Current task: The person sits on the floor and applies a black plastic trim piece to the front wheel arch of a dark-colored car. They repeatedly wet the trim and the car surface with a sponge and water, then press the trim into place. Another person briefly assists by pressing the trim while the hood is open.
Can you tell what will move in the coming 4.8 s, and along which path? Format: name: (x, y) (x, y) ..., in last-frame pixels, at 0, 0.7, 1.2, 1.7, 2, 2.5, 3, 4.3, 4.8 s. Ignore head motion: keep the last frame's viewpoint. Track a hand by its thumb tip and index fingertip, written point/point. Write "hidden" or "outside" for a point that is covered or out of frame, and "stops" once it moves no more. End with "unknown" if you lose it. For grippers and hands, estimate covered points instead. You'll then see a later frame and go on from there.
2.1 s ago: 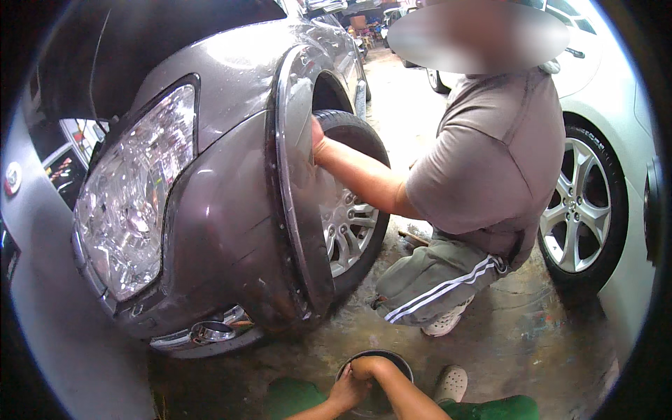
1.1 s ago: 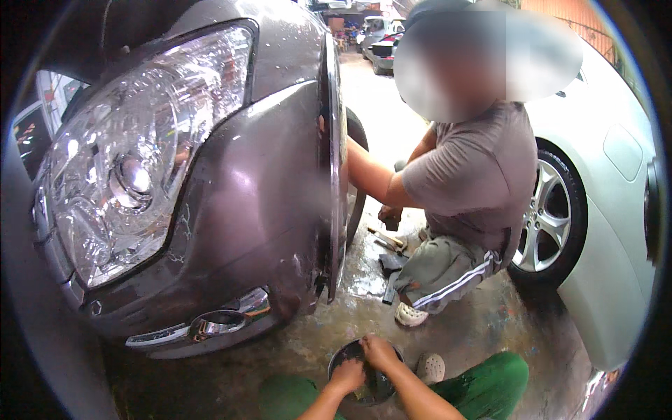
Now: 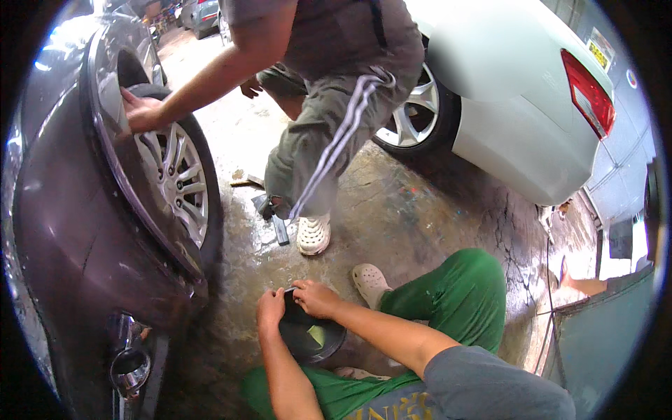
round dark water basin: (311, 327) (296, 338) (291, 340) (292, 337) (291, 336) (287, 337) (289, 338) stops
black sandpaper sheet: (291, 300) (268, 320) (264, 330) (263, 335) (274, 332) (272, 334) (273, 333) (279, 345) (279, 338)
left hand: (280, 289)/(275, 297) (262, 317)/(254, 316) (275, 336)/(247, 334) (312, 284)/(297, 260) (338, 250)/(321, 245) (367, 262)/(352, 238) (255, 331)/(234, 331) (257, 335)/(253, 338) (256, 333)/(252, 337)
right hand: (297, 304)/(295, 299) (281, 314)/(274, 311) (275, 322)/(265, 317) (276, 321)/(270, 318) (281, 316)/(272, 313) (282, 314)/(271, 311) (279, 321)/(268, 317) (290, 337)/(287, 337) (279, 327)/(269, 322)

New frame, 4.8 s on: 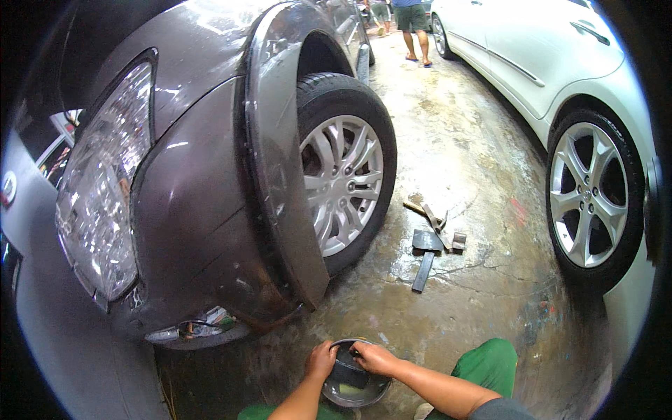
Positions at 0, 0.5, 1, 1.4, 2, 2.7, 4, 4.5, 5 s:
round dark water basin: (355, 373) (355, 373) (355, 372) (356, 373) (356, 372) (357, 371) (364, 367) stops
black sandpaper sheet: (349, 365) (348, 365) (348, 365) (349, 366) (348, 366) (354, 366) (246, 296) (244, 312) (236, 316)
right hand: (356, 360)/(352, 350) (359, 365)/(354, 359) (360, 365)/(356, 359) (359, 365)/(355, 359) (359, 364)/(357, 360) (353, 354)/(350, 347) (254, 305)/(234, 241) (255, 320)/(226, 260) (250, 321)/(212, 269)

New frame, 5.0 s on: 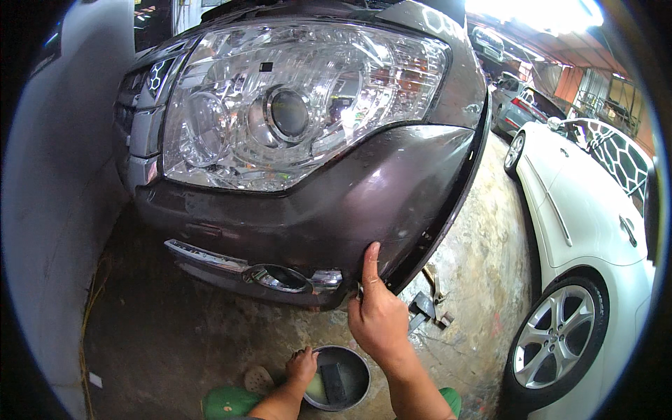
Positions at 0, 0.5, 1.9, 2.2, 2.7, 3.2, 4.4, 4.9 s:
black sandpaper sheet: (360, 291) (375, 244) (321, 242) (297, 239) (334, 254) (348, 270) (362, 354) (325, 382)
right hand: (360, 300)/(376, 243) (389, 253)/(384, 235) (313, 239)/(324, 238) (301, 239)/(316, 239) (312, 237)/(328, 241) (331, 243)/(347, 249) (352, 322)/(358, 321) (326, 381)/(326, 375)

